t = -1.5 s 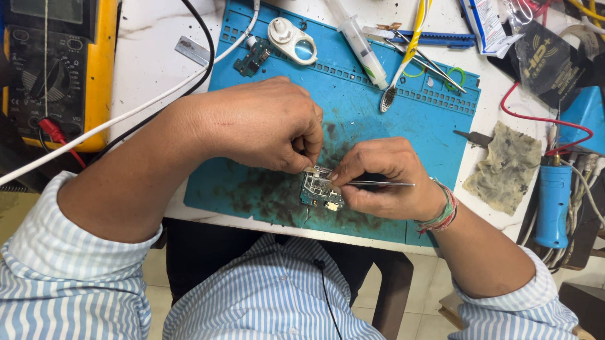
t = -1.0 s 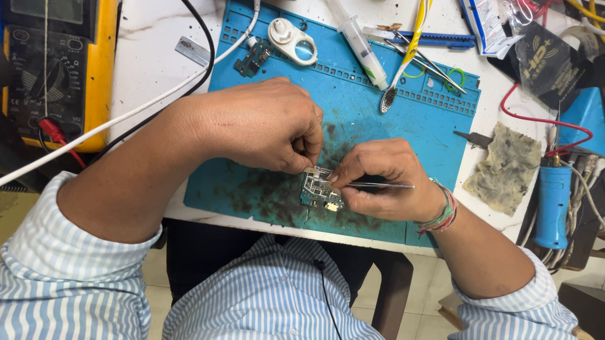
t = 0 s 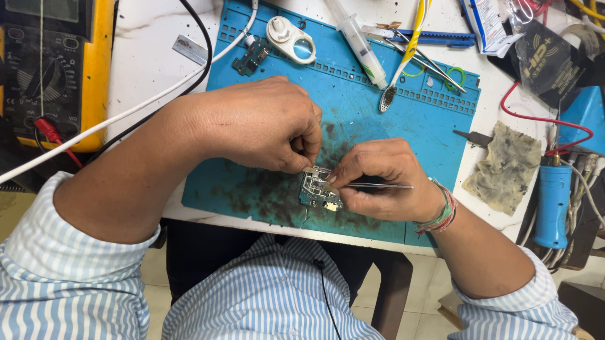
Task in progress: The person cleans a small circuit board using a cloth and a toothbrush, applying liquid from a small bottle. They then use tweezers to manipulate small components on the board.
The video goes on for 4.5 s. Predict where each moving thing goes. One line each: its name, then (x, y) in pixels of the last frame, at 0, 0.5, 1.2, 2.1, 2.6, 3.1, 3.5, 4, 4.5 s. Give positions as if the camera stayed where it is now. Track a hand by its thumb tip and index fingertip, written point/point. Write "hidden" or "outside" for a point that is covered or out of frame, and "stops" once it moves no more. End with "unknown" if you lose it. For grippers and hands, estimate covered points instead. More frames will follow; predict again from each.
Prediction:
left hand: (301, 172)/(304, 161) (302, 172)/(305, 161) (301, 171)/(302, 160) (318, 149)/(313, 147) (302, 166)/(304, 153) (298, 161)/(303, 155) (299, 161)/(304, 155) (297, 160)/(300, 155) (294, 200)/(313, 172)

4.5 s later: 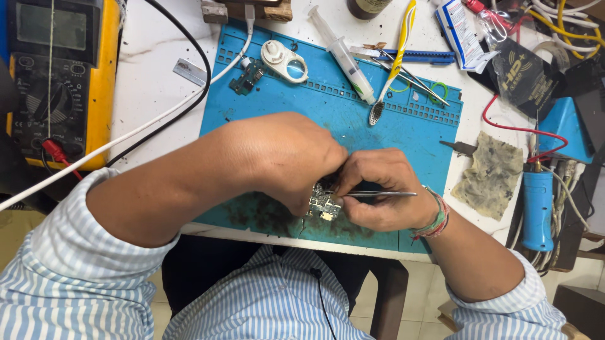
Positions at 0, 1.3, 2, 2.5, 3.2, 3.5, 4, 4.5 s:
small circuit board: (321, 202) (317, 174) stops
metal tweezers with perforated handle: (372, 194) (366, 173) (368, 175) (370, 174) (368, 174) stops
left hand: (293, 211)/(311, 185) (310, 155)/(303, 152) (311, 160)/(308, 154) (307, 159)/(308, 155) (313, 162)/(309, 155) (307, 157)/(308, 155) (306, 154)/(309, 157) (310, 162)/(307, 156)
right hand: (344, 200)/(345, 195) (342, 179)/(341, 169) stops

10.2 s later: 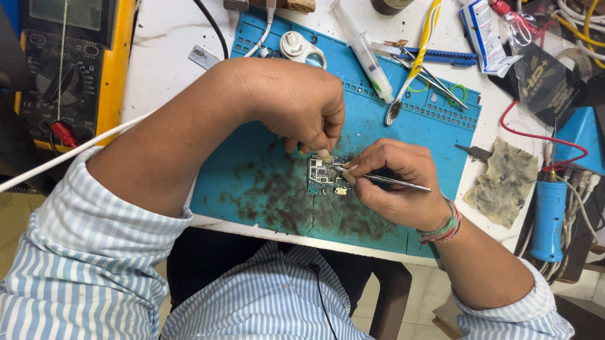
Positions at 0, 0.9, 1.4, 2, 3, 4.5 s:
metal tweezers with perforated handle: (382, 178) (382, 178) (382, 179) (382, 179) (379, 187) (376, 196)
left hand: (322, 158)/(318, 153) (322, 158)/(316, 153) (308, 156)/(304, 152) (309, 184)/(344, 147) (318, 161)/(324, 149) (317, 162)/(323, 149)

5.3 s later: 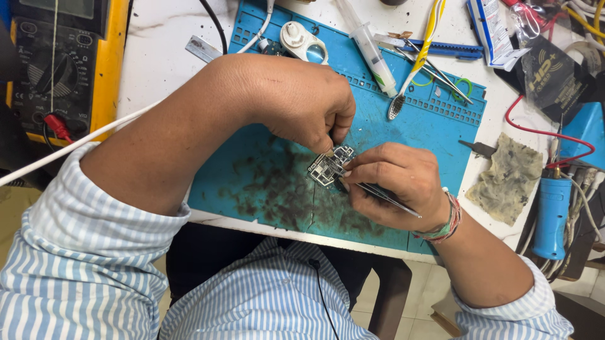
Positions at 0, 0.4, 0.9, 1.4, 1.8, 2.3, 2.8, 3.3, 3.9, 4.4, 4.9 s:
small circuit board: (331, 167) (332, 167) (331, 167) (331, 167) (331, 167) (332, 167) (331, 167) (333, 168) (339, 157) stops
metal tweezers with perforated handle: (379, 193) (379, 193) (380, 192) (379, 194) (378, 194) (380, 192) (373, 200) (389, 189) (392, 194) (378, 199) (374, 199)
left hand: (319, 154)/(327, 143) (319, 156)/(327, 143) (320, 156)/(328, 143) (323, 159)/(326, 143) (319, 156)/(327, 143) (320, 156)/(328, 143) (321, 155)/(328, 142) (319, 156)/(327, 142) (310, 153)/(302, 137) (301, 160)/(345, 129) (306, 159)/(345, 127)
right hand: (352, 185)/(351, 176) (352, 186)/(351, 176) (355, 183)/(353, 173) (352, 186)/(349, 176) (351, 185)/(351, 177) (353, 184)/(352, 174) (349, 189)/(348, 180) (356, 179)/(366, 171) (369, 182)/(366, 171) (360, 187)/(356, 179) (358, 188)/(355, 182)

